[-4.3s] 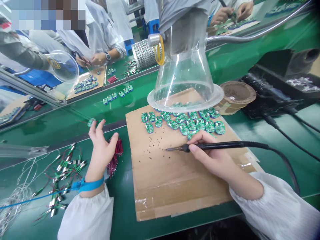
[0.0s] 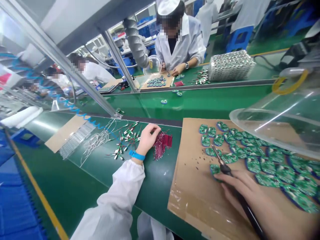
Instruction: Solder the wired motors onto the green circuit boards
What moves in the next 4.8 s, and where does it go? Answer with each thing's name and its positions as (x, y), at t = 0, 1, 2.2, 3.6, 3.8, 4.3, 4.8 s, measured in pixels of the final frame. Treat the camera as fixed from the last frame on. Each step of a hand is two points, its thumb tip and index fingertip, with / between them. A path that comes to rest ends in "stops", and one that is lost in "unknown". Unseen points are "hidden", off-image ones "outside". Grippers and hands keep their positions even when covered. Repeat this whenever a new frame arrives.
black soldering iron: (237, 193) (297, 201) (276, 203) (275, 203) (274, 203) (280, 202) (277, 200)
short red wire: (156, 130) (205, 159) (205, 166) (205, 166) (205, 167) (206, 166) (205, 163)
left hand: (160, 129)/(160, 131) (204, 167)/(204, 168) (204, 169)/(202, 173) (203, 169)/(201, 172) (203, 169)/(201, 173) (203, 170)/(202, 173) (204, 170)/(204, 172)
right hand: (232, 186)/(218, 178) (266, 190)/(270, 179) (250, 196)/(250, 186) (248, 196)/(248, 186) (249, 196)/(249, 186) (255, 192)/(257, 186) (254, 189)/(256, 184)

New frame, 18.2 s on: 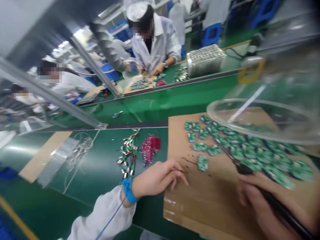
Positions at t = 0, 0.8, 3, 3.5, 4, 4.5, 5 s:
black soldering iron: hidden (239, 203) (252, 216) (293, 201) (279, 188) (263, 179) (256, 179)
green circuit board: (202, 163) (202, 163) (202, 163) (202, 163) (200, 167) (194, 165) (194, 166)
short red wire: (190, 161) (190, 161) (190, 161) (188, 157) (186, 153) (184, 150) (185, 151)
small wired motor: hidden (206, 190) (216, 198) (191, 162) (188, 163) (186, 165) (186, 164)
left hand: (178, 170)/(180, 173) (204, 189)/(206, 187) (202, 196)/(219, 201) (197, 165)/(196, 167) (196, 171)/(201, 172) (191, 165)/(191, 169) (191, 164)/(190, 168)

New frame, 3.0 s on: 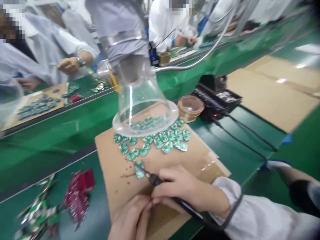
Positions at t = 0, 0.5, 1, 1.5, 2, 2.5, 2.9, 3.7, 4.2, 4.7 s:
black soldering iron: (173, 195) (181, 166) (176, 161) (169, 159) (167, 162) (167, 159) (168, 159) (167, 166) stops
green circuit board: (139, 169) (139, 169) (138, 176) (133, 177) (133, 177) (134, 178) (134, 178) (133, 180) stops
short red wire: (127, 176) (125, 173) (122, 171) (119, 168) (121, 168) (120, 168) (121, 167) hidden hidden hidden
small wired motor: (151, 201) (126, 179) (125, 182) (124, 185) (123, 184) (123, 185) (123, 185) (120, 189) stops
left hand: (143, 209)/(153, 202) (132, 178)/(132, 180) (133, 184)/(138, 182) (129, 180)/(130, 185) (129, 180)/(129, 185) (129, 180)/(129, 185) (128, 181)/(129, 185) (128, 186)/(128, 189) stops
right hand: (156, 198)/(153, 196) (169, 168)/(161, 161) (163, 164)/(156, 153) (158, 164)/(158, 160) (158, 166)/(157, 163) (159, 163)/(159, 161) (159, 163)/(160, 161) (159, 171)/(157, 167) (159, 173)/(157, 169) (158, 170)/(156, 166)

